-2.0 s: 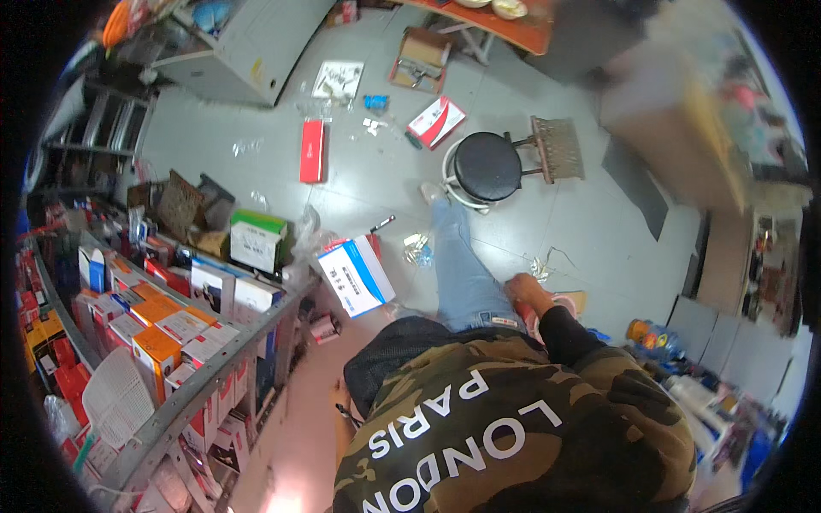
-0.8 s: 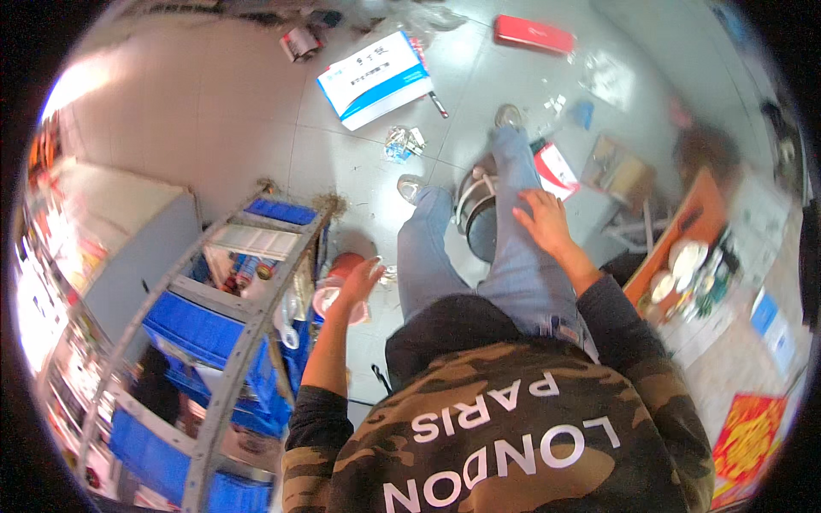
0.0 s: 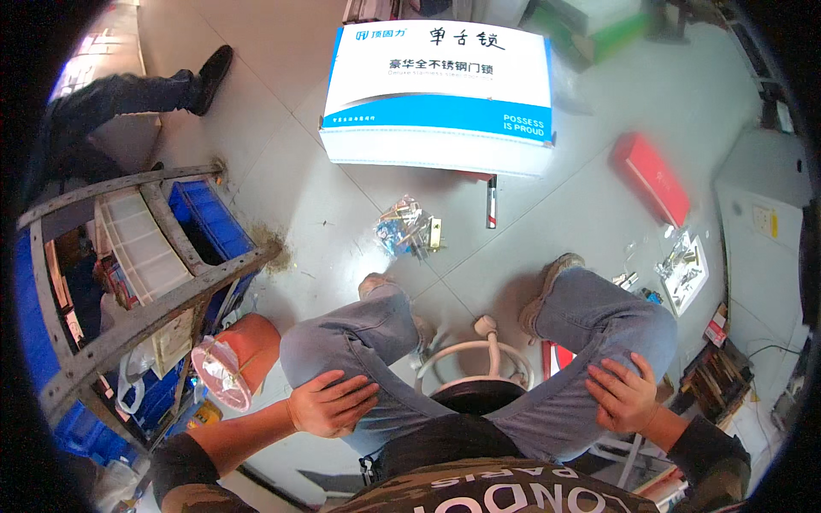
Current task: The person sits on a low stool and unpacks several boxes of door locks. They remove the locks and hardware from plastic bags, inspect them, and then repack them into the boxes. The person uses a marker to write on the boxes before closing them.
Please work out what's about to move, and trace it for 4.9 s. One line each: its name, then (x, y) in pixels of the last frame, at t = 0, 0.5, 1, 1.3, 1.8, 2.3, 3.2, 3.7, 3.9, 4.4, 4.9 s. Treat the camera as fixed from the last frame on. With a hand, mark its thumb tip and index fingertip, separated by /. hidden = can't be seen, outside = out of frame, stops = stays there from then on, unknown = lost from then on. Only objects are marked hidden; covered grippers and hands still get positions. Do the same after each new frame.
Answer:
white and blue door lock box: (439, 95) (439, 95) (439, 95) (437, 87) (438, 90) (438, 95) (443, 98) (436, 98) (433, 95) (439, 90) (442, 66)
left hand: (353, 412)/(370, 399) (384, 371)/(385, 354) (292, 172)/(288, 153) (330, 114)/(332, 109) (335, 127)/(340, 136) (335, 136)/(330, 134) (369, 145)/(350, 117) (292, 108)/(311, 105) (233, 45)/(285, 40) (361, 93)/(345, 59) (402, 135)/(409, 78)
right hand: (603, 406)/(594, 383) (589, 360)/(591, 345) (572, 155)/(581, 132) (529, 119)/(542, 102) (522, 143)/(528, 141) (528, 159)/(538, 146) (534, 157)/(548, 133) (599, 128)/(582, 120) (624, 25)/(609, 42) (630, 11)/(607, 16) outside

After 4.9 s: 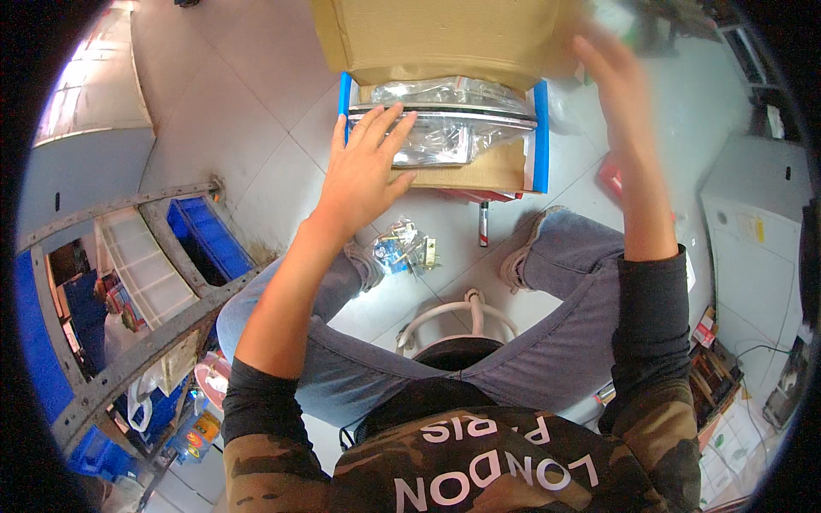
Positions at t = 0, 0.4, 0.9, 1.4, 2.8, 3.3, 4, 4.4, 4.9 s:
plastic-wrapped steel lock handle plate: (439, 132) (437, 147) (444, 144) (436, 148) (431, 137) (434, 129) (436, 133) (429, 152) (412, 151)
left hand: (404, 171)/(411, 117) (403, 174)/(410, 135) (409, 143)/(409, 132) (406, 169)/(423, 150) (354, 81)/(370, 104) (374, 150)/(383, 99) (373, 156)/(381, 91) (380, 148)/(387, 131) (366, 111)/(377, 106)
right hand: (579, 39)/(584, 24) (545, 80)/(552, 54) (545, 111)/(549, 94) (514, 203)/(495, 133) (554, 148)/(532, 131) (536, 166)/(505, 104) (532, 165)/(515, 79) (520, 158)/(510, 138) (501, 160)/(497, 144)

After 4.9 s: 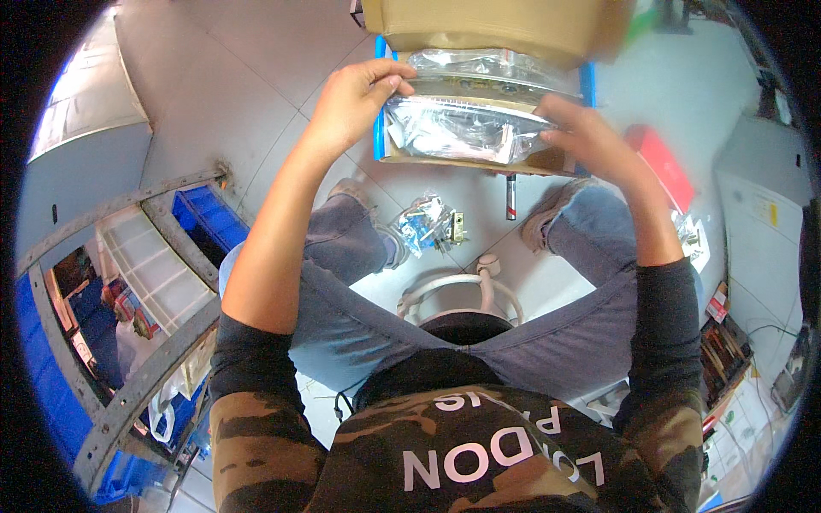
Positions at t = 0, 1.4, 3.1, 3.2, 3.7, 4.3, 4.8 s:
plastic-wrapped steel lock handle plate: (467, 123) (489, 127) stops
plastic-wrapped steel lock handle plate: (480, 72) (480, 78) (449, 59) (449, 59) (449, 59) (449, 59) (476, 69)
small clear bag of lock hardware: hidden (526, 62) (534, 77) (530, 79) (502, 93) (513, 191) (461, 98)
left hand: (401, 79)/(410, 75) (402, 95)/(409, 77) (493, 98)/(486, 71) (502, 104)/(497, 83) (510, 124)/(507, 112) (513, 223)/(518, 199) (458, 124)/(460, 117)
right hand: (546, 134)/(542, 117) (529, 83)/(535, 68) (601, 65)/(563, 64) (593, 68)/(556, 67) (528, 111)/(519, 97) (535, 200)/(518, 184) (555, 99)/(553, 86)

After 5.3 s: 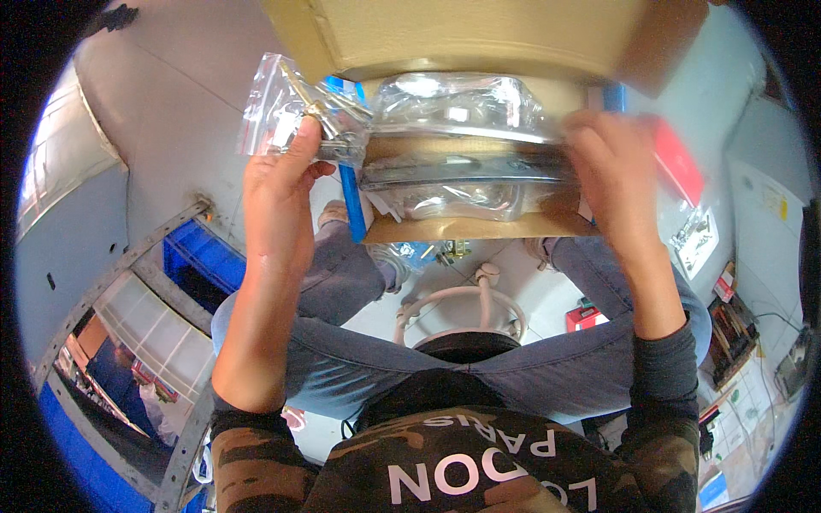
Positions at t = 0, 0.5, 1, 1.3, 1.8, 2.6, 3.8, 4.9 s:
plastic-wrapped steel lock handle plate: (459, 115) (465, 131) stops
small clear bag of lock hardware: (303, 113) (450, 142) (469, 127) (465, 127) (463, 122) (612, 59) (557, 90) (580, 94)
left hand: (307, 122)/(320, 107) (441, 202)/(457, 183) (447, 179)/(463, 163) (439, 179)/(458, 161) (440, 186)/(456, 151) (399, 171)/(401, 153) (396, 182)/(397, 165) (331, 105)/(333, 79)
right hand: (582, 152)/(579, 144) (510, 192)/(492, 150) (517, 182)/(503, 147) (516, 183)/(501, 139) (535, 159)/(504, 128) (620, 100)/(614, 70) (598, 107)/(579, 104) (599, 118)/(601, 92)

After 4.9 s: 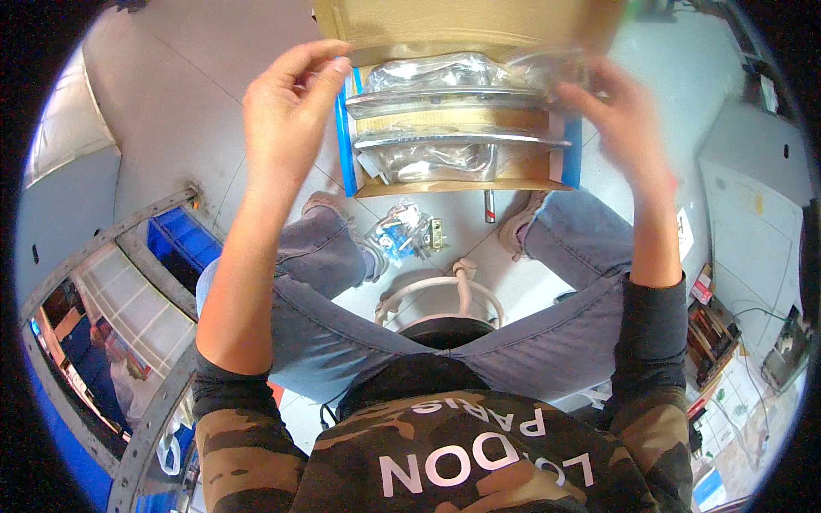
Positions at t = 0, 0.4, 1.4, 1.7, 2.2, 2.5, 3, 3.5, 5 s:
white and blue door lock box: (458, 109) (457, 104) (461, 90) (466, 128) (459, 125) (458, 127) (458, 105) (461, 111) (568, 333)
small clear bag of lock hardware: (545, 77) (495, 111) (495, 111) hidden hidden hidden hidden hidden hidden
left hand: (345, 66)/(347, 49) (319, 48)/(303, 21) (255, 38)/(310, 34) (336, 110)/(329, 88) (362, 163)/(361, 169) (355, 166)/(361, 187) (368, 179)/(345, 134) (326, 131)/(354, 129) (321, 320)/(293, 262)
right hand: (559, 89)/(561, 72) (590, 66)/(598, 45) (638, 58)/(604, 52) (575, 101)/(574, 77) (549, 155)/(558, 146) (555, 171)/(541, 182) (542, 175)/(564, 137) (540, 156)/(534, 143) (547, 367)/(561, 364)

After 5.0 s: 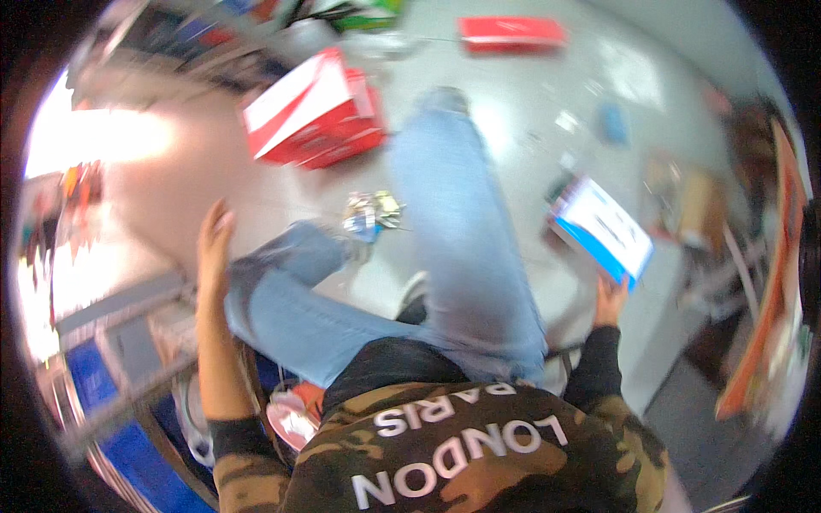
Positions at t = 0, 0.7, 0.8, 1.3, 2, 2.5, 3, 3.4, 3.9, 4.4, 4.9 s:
red and white lock box with marker writing: (301, 105) (283, 113) (290, 110) (307, 108) (310, 113) (313, 112) (373, 112) (349, 107) (361, 109) (407, 83) (475, 88)
left hand: (229, 217)/(222, 202) (257, 142)/(253, 141) (264, 140)/(259, 141) (264, 138)/(276, 144) (273, 147)/(279, 155) (276, 142)/(283, 154) (321, 147)/(325, 161) (303, 141)/(305, 153) (314, 144)/(315, 157) (315, 118)/(331, 121) (261, 122)/(261, 121)
right hand: (601, 280)/(619, 270) (582, 34)/(575, 18) (425, 8)/outside (351, 88)/(375, 86) (353, 82)/(368, 75) (359, 78)/(376, 76) (409, 57)/(410, 66) (392, 76)/(398, 86) (395, 67)/(412, 74) (460, 49)/(466, 54) (510, 72)/(511, 79)

